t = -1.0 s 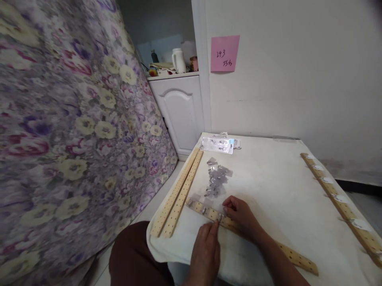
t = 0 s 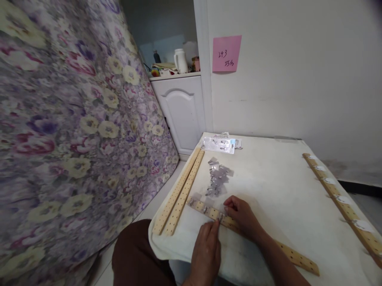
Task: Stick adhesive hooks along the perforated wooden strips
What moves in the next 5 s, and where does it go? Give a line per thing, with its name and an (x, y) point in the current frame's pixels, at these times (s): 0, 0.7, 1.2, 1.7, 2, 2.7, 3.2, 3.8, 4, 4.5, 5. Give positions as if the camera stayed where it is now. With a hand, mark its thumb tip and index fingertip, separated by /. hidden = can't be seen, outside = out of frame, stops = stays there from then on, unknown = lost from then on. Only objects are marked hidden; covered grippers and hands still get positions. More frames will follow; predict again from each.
clear adhesive hook: hidden hidden hidden hidden hidden hidden (217, 186) (246, 201) (250, 205) (244, 239) (242, 249)
left hand: (214, 240)/(221, 222) (214, 240)/(221, 221) (215, 240)/(222, 222) (214, 240)/(222, 223) (213, 239)/(222, 223) (212, 240)/(219, 222) (211, 241)/(219, 224) (215, 237)/(221, 227) (217, 238)/(223, 232) (240, 239)/(240, 237) (236, 243)/(233, 248)
right hand: (228, 209)/(226, 208) (227, 209)/(226, 208) (228, 209)/(226, 207) (223, 214)/(225, 208) (223, 214)/(224, 206) (229, 203)/(226, 198) (220, 191)/(217, 188) (251, 199)/(250, 203) (254, 206)/(254, 210) (249, 238)/(250, 243) (250, 245)/(247, 243)

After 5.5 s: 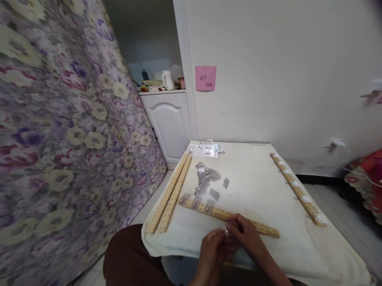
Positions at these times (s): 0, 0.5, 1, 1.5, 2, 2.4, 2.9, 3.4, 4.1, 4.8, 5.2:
clear adhesive hook: (227, 232) (229, 226) (224, 212) stops
left hand: (226, 231)/(227, 235) (226, 229)/(229, 233) (216, 233)/(222, 231) (216, 237)/(223, 222) stops
right hand: (229, 225)/(229, 224) (232, 217)/(230, 217) (224, 207)/(221, 208) (225, 206)/(222, 207) (225, 205)/(221, 206) (224, 205)/(221, 206) (224, 205)/(221, 207) (225, 205)/(221, 206) (225, 205)/(222, 207) (224, 205)/(222, 207) (223, 211)/(221, 206)

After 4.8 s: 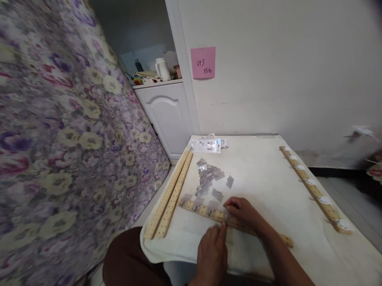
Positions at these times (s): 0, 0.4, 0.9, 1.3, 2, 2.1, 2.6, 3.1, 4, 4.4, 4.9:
clear adhesive hook: (217, 195) (217, 195) (217, 195) (217, 195) (217, 195) (217, 195) (217, 195) (217, 195) (216, 195) (221, 201) (225, 235)
left hand: (217, 245)/(225, 226) (218, 245)/(226, 225) (218, 245)/(226, 226) (219, 246)/(226, 226) (218, 245)/(226, 224) (218, 245)/(225, 224) (218, 245)/(226, 224) (218, 245)/(225, 224) (218, 247)/(224, 225) (221, 238)/(225, 230) (217, 227)/(219, 240)
right hand: (228, 208)/(225, 210) (227, 215)/(225, 209) (228, 216)/(226, 209) (227, 215)/(225, 208) (228, 215)/(225, 208) (228, 215)/(225, 208) (227, 215)/(224, 207) (227, 216)/(224, 208) (222, 197)/(222, 198) (230, 204)/(229, 205) (235, 234)/(231, 238)

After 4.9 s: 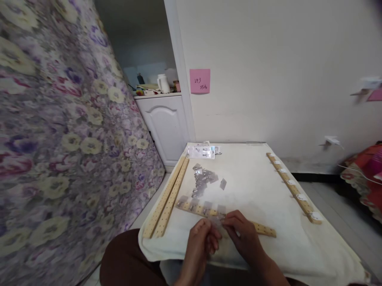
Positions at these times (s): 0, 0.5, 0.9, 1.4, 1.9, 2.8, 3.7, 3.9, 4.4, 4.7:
clear adhesive hook: (218, 226) (229, 239) (231, 247) (233, 229) (236, 213) stops
left hand: (211, 219)/(213, 230) (222, 230)/(218, 242) (227, 229)/(221, 241) (233, 234)/(231, 244) (229, 236)/(234, 234) (231, 242)/(237, 226) stops
right hand: (227, 225)/(223, 228) (228, 227)/(230, 229) (228, 236)/(231, 235) (236, 224)/(235, 221) (236, 210)/(236, 210) (238, 210)/(237, 210) stops

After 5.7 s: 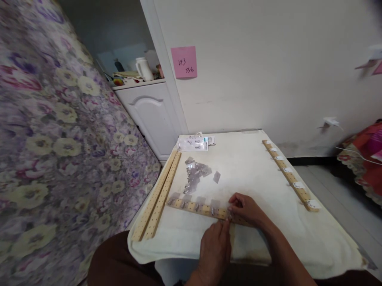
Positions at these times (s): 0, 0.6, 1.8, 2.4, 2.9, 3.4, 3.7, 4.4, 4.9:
clear adhesive hook: (217, 177) (217, 177) (215, 177) (221, 188) (239, 203) (239, 216) (247, 226) (256, 235) (259, 238)
left hand: (223, 239)/(230, 220) (221, 239)/(229, 220) (220, 236)/(228, 225) (220, 236)/(228, 224) (219, 240)/(227, 224) (234, 230)/(232, 215) (242, 230)/(243, 228) (257, 243)/(255, 239) (254, 241)/(249, 237)
right hand: (231, 209)/(231, 205) (231, 212)/(230, 205) (217, 173)/(215, 175) (225, 183)/(225, 178) (240, 196)/(237, 194) (242, 207)/(239, 205) (247, 218)/(247, 218) (257, 226)/(259, 228) (256, 225)/(256, 224)

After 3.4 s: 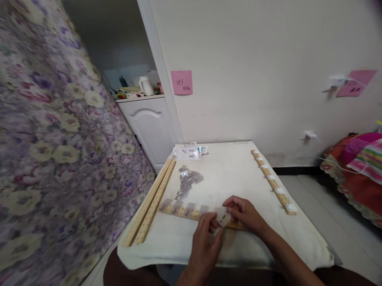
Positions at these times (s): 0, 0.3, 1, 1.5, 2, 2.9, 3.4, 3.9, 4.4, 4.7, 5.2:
clear adhesive hook: (223, 217) (230, 226) (238, 233) (240, 236) (229, 227) (229, 221) (235, 229) (238, 217) (235, 218) stops
left hand: (219, 230)/(218, 217) (226, 231)/(227, 229) (238, 242)/(237, 239) (236, 240)/(233, 238) (224, 232)/(222, 238) (231, 243)/(243, 240) (233, 232)/(235, 243) (231, 245)/(236, 245) (228, 244)/(234, 232) (228, 247)/(234, 228) (227, 248)/(234, 227)
right hand: (227, 210)/(225, 208) (231, 219)/(231, 219) (239, 226)/(241, 228) (238, 225)/(239, 225) (235, 220)/(232, 223) (230, 221)/(226, 217) (234, 220)/(233, 218) (237, 213)/(236, 213) (235, 213)/(234, 214) stops

